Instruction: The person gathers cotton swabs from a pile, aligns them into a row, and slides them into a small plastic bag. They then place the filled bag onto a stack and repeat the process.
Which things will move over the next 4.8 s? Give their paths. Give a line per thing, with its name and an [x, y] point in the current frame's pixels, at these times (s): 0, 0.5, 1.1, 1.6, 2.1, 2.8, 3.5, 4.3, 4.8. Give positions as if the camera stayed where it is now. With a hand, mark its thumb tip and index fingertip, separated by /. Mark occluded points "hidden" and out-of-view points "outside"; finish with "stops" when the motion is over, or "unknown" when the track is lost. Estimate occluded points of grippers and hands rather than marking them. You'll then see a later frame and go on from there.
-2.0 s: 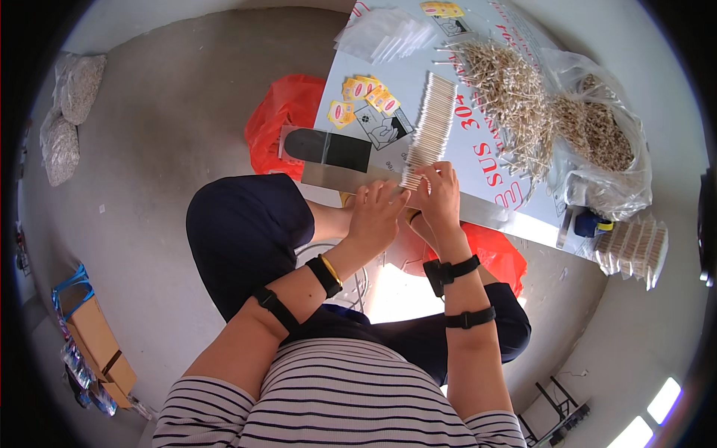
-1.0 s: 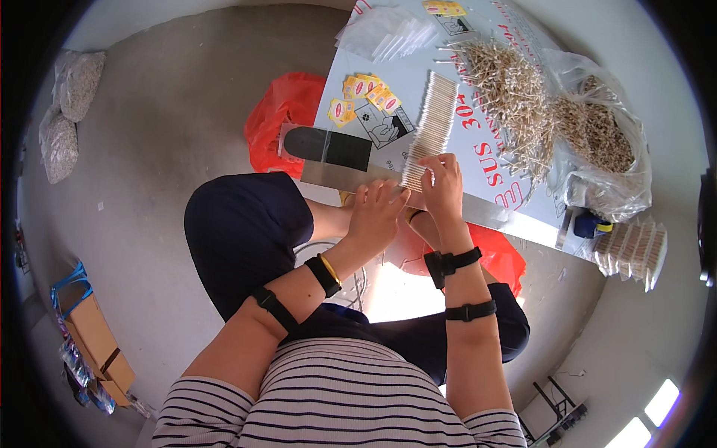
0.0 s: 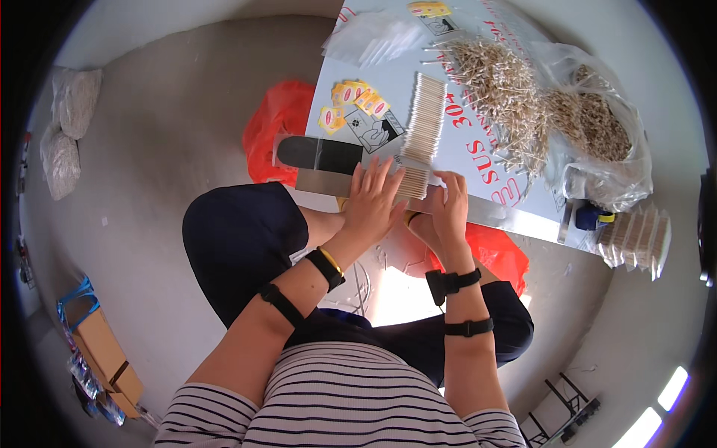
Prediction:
bunch of cotton swabs: [413, 183] [410, 182] [405, 183] [403, 184] [378, 172] [341, 157] [338, 156] [336, 155] [330, 155]
small clear plastic bag: [296, 151] [296, 151] [296, 151] [296, 151] [300, 150] [305, 148] stops
left hand: [404, 202]/[406, 169] [411, 197]/[414, 166] [397, 201]/[390, 159] [406, 209]/[393, 163] [316, 157]/[298, 127] [315, 159]/[310, 129] [301, 169]/[316, 138] [309, 167]/[319, 136] unknown
right hand: [441, 189]/[437, 174] [410, 203]/[427, 174] [391, 197]/[420, 168] unknown

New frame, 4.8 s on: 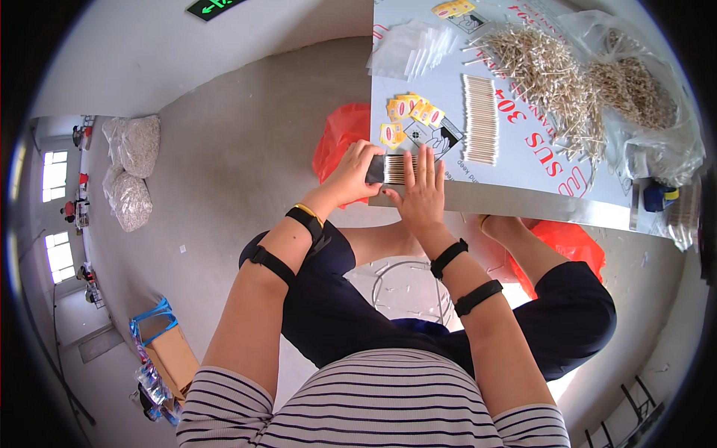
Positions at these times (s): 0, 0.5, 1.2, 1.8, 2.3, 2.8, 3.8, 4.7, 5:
small yellow label: hidden hidden [408, 118] [399, 137] [389, 157] [404, 165] [402, 164] [386, 171] [384, 169]
small clear plastic bag: [373, 169] [369, 169] [362, 170] [357, 169] [344, 171] [357, 169] stops
right hand: [384, 189]/[409, 151] [375, 188]/[397, 150] [400, 143]/[398, 128] [411, 137]/[413, 139] [401, 158]/[405, 155] [415, 162]/[421, 162] [415, 162]/[420, 163] [398, 163]/[407, 160] [408, 168]/[413, 162]

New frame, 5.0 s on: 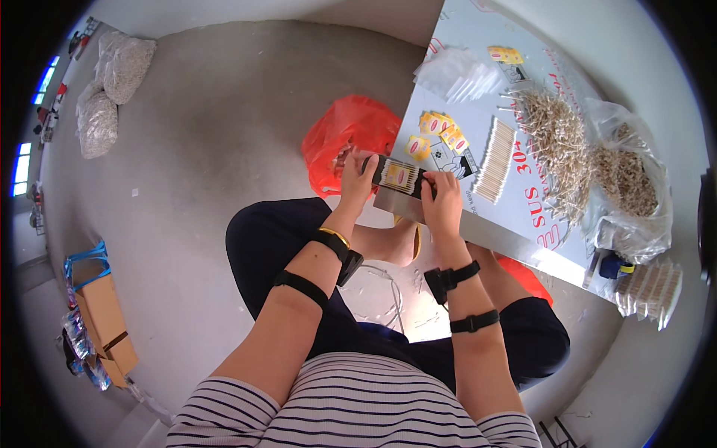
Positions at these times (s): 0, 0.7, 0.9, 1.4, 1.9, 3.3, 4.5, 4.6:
left hand: [375, 155]/[370, 154] [383, 155]/[382, 165] [381, 155]/[382, 166] [378, 154]/[385, 164] [380, 155]/[386, 165] [457, 200]/[468, 187] stops
right hand: [420, 183]/[426, 178] [385, 199]/[423, 169] [382, 199]/[421, 169] [377, 199]/[418, 167] [378, 198]/[413, 167] [472, 214]/[482, 191] [478, 205]/[483, 187] [478, 204]/[484, 187]

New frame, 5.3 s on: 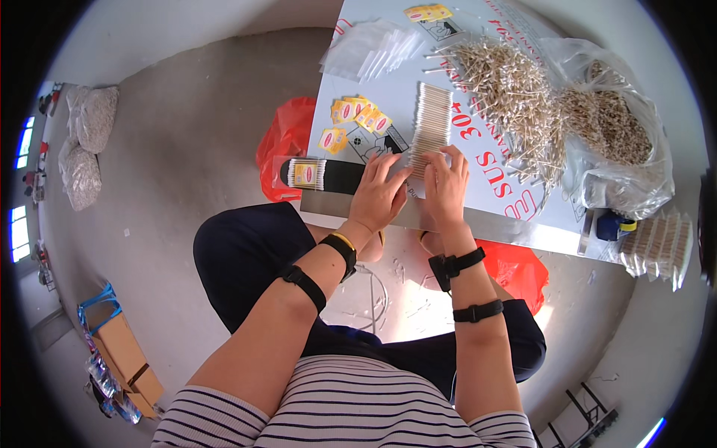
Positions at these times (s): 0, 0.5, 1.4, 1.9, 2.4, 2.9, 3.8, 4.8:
bunch of cotton swabs: [422, 164] [422, 164] [422, 163] [421, 176] [421, 178] [414, 177] hidden [344, 175]
left hand: [403, 187]/[411, 168] [403, 188]/[411, 169] [404, 188]/[411, 165] [417, 191]/[416, 158] [414, 190]/[419, 159] [418, 198]/[404, 151] [401, 199]/[387, 157] [291, 146]/[293, 160]
right hand: [429, 168]/[427, 156] [433, 159]/[428, 151] [434, 152]/[430, 149] [437, 163]/[430, 160] [414, 194]/[439, 165] [406, 196]/[434, 163] unknown

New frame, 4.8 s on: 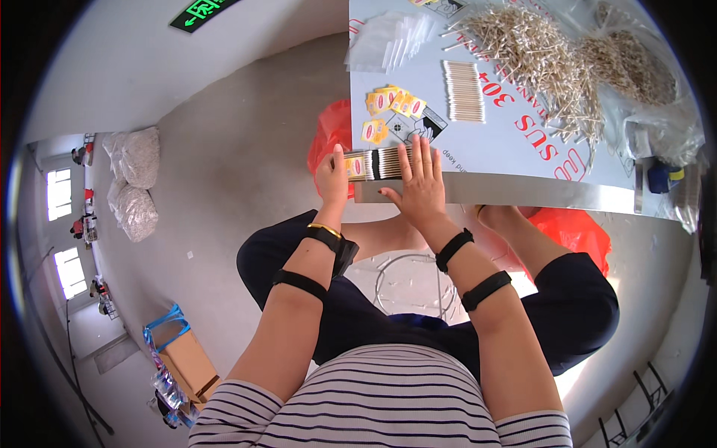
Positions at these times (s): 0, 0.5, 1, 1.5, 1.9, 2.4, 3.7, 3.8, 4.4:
bunch of cotton swabs: [389, 164] [380, 165] [374, 164] [370, 164] [364, 166] [359, 165] hidden hidden hidden
left hand: [333, 146]/[339, 159] [331, 145]/[349, 159] [330, 145]/[346, 160] [331, 148]/[341, 162] [335, 147]/[347, 160] [333, 147]/[343, 161] [443, 136]/[442, 116] [443, 136]/[443, 116] [445, 140]/[451, 115]
right hand: [379, 190]/[402, 143] [368, 192]/[390, 145] [357, 191]/[376, 146] [373, 184]/[389, 145] [361, 187]/[378, 147] [367, 181]/[378, 147] [452, 146]/[457, 119] stops

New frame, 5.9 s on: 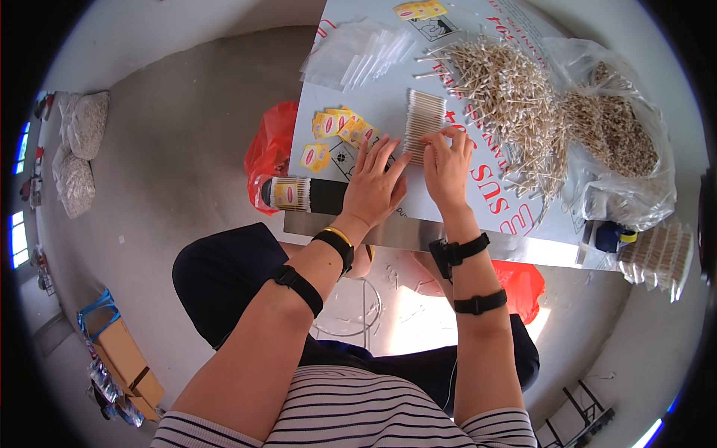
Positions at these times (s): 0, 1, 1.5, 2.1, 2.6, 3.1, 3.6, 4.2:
bunch of cotton swabs: [416, 148] [417, 147] [417, 155] [423, 175] [414, 175] [408, 171] [408, 172] hidden
right hand: [428, 147]/[425, 141] [430, 137]/[426, 132] [429, 145]/[425, 141] [454, 177]/[455, 157] [404, 192]/[432, 155] [399, 191]/[428, 154] [397, 192]/[429, 154] unknown

